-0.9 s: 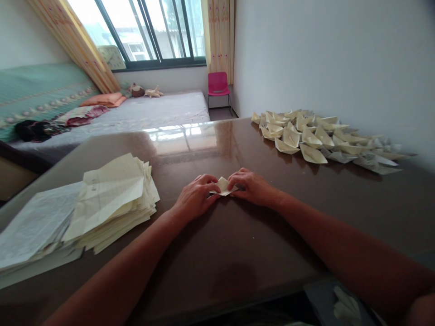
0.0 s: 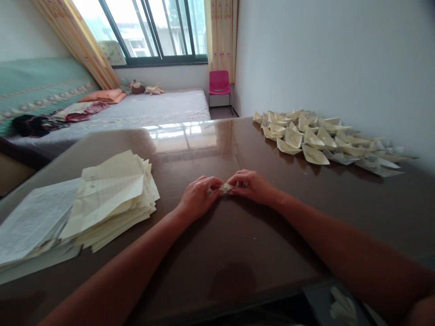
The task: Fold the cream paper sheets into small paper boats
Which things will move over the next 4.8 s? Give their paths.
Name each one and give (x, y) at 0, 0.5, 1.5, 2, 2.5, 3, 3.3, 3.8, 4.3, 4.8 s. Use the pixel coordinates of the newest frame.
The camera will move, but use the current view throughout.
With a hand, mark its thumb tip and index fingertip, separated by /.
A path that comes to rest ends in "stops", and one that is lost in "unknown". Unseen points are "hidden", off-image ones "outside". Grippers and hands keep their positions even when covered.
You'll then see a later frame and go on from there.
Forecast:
cream paper boat: (226, 187) (226, 189) (222, 181) (222, 184) (232, 180) (225, 176) (223, 180) (222, 182) stops
left hand: (221, 191)/(222, 187) (222, 190)/(221, 194) (216, 190)/(219, 179) (214, 190)/(220, 182) (222, 186)/(222, 175) (221, 180)/(219, 181) (222, 183)/(218, 172) (222, 183)/(222, 184) (221, 180)/(220, 186) (220, 185)/(223, 174)
right hand: (230, 191)/(227, 186) (228, 191)/(230, 191) (230, 188)/(228, 173) (229, 193)/(225, 183) (233, 176)/(234, 186) (237, 168)/(232, 167) (229, 185)/(224, 176) (229, 183)/(227, 180) (230, 182)/(229, 183) (233, 177)/(228, 179)

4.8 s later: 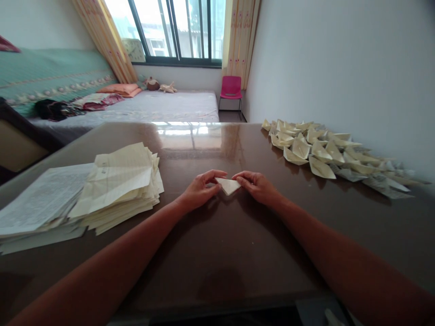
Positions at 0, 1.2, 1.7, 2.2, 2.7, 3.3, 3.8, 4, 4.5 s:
left hand: (225, 185)/(228, 176) (228, 187)/(226, 172) (226, 180)/(226, 175) (229, 184)/(226, 189) (230, 185)/(227, 190) (231, 185)/(233, 172) (229, 185)/(235, 178) (227, 184)/(234, 180) (226, 190)/(227, 183)
right hand: (238, 180)/(232, 181) (237, 179)/(237, 181) (231, 190)/(226, 178) (232, 185)/(232, 186) (234, 183)/(236, 189) (233, 182)/(226, 179) (226, 193)/(221, 180) (228, 191)/(221, 183) (232, 190)/(228, 185)

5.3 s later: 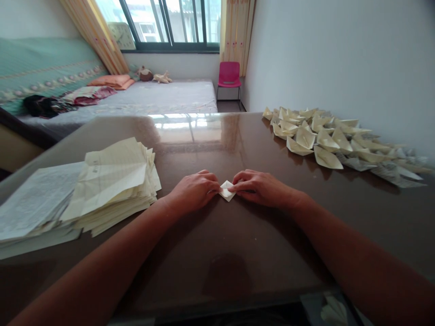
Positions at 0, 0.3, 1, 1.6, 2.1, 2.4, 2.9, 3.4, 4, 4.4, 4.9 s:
left hand: (218, 192)/(222, 196) (224, 191)/(224, 196) (219, 204)/(232, 200) (219, 207)/(227, 205) (217, 206)/(229, 207) (220, 199)/(226, 201) (228, 195)/(227, 180) (223, 204)/(227, 199) (227, 196)/(225, 182) (226, 184)/(226, 184) (227, 186)/(225, 185)
right hand: (239, 194)/(229, 193) (236, 193)/(230, 194) (238, 190)/(226, 188) (236, 194)/(226, 184) (241, 199)/(230, 197) (240, 200)/(229, 201) (230, 194)/(226, 179) (238, 203)/(227, 193) (231, 195)/(227, 175) (232, 185)/(231, 182) (231, 187)/(228, 184)

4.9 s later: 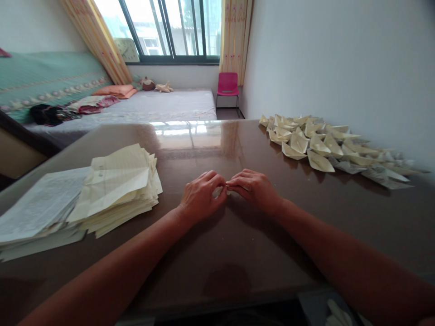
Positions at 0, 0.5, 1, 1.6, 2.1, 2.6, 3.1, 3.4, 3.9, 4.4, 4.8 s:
cream paper boat: (225, 187) (225, 189) (225, 181) (227, 176) (225, 179) (230, 186) (232, 193) (229, 189) (231, 187) (232, 184) (229, 187)
left hand: (225, 189)/(224, 188) (224, 190)/(223, 190) (213, 180)/(213, 181) (209, 179)/(209, 181) (223, 189)/(221, 184) (223, 191)/(220, 196) (228, 196)/(226, 201) (226, 193)/(220, 196) (225, 191)/(219, 194) (224, 191)/(217, 193) (226, 194)/(217, 196)
right hand: (229, 189)/(226, 187) (231, 188)/(230, 191) (237, 177)/(234, 178) (241, 169)/(241, 170) (235, 175)/(235, 175) (237, 181)/(233, 174) (235, 191)/(234, 191) (235, 187)/(230, 186) (235, 191)/(233, 187) (237, 191)/(234, 181) (236, 189)/(236, 189)

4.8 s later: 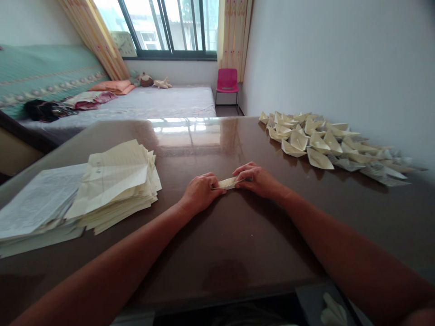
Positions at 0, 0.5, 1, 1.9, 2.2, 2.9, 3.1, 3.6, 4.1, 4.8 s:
cream paper boat: (228, 184) (228, 184) (226, 185) (228, 178) (231, 182) (230, 183) (230, 183) (234, 186) (229, 185) (232, 174)
left hand: (225, 191)/(216, 193) (225, 190)/(216, 193) (226, 190)/(218, 186) (226, 184)/(222, 188) (227, 186)/(228, 190) (224, 193)/(225, 181) (220, 189)/(223, 188) (222, 190)/(227, 193) (222, 189)/(231, 190) (223, 190)/(241, 183)
right hand: (236, 186)/(235, 186) (236, 190)/(240, 187) (235, 186)/(241, 183) (236, 182)/(239, 180) (233, 187)/(233, 184) (239, 189)/(236, 181) (239, 183)/(236, 175) (240, 178)/(236, 179) (232, 189)/(229, 188) (242, 175)/(239, 175)

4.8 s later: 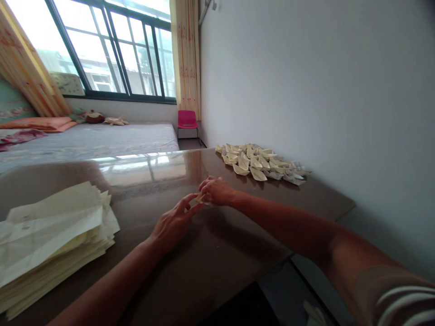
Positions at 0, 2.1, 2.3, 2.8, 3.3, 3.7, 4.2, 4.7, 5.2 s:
cream paper boat: (198, 200) (281, 159) stops
cream paper sheet: (44, 231) (59, 220) (60, 223) (175, 205) (181, 204) stops
left hand: (189, 215)/(204, 205) (94, 234)/(90, 214) (83, 226)/(84, 227) (187, 221)/(190, 219) (176, 223)/(178, 215) (169, 210)/(163, 191) (171, 212)/(175, 208) (171, 208)/(174, 205) (189, 224)/(192, 209)
right hand: (205, 198)/(203, 199) (196, 210)/(192, 212) (195, 211)/(192, 213) (202, 227)/(185, 209) unknown

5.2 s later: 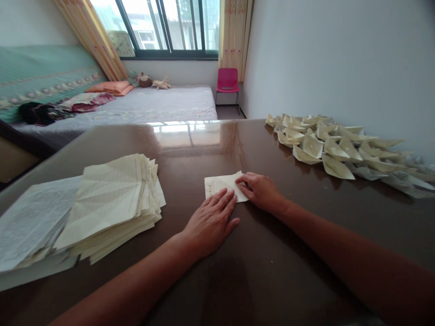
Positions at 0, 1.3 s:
left hand: (235, 216)/(237, 197) (221, 206)/(223, 197)
right hand: (240, 185)/(237, 184) (249, 198)/(248, 199)

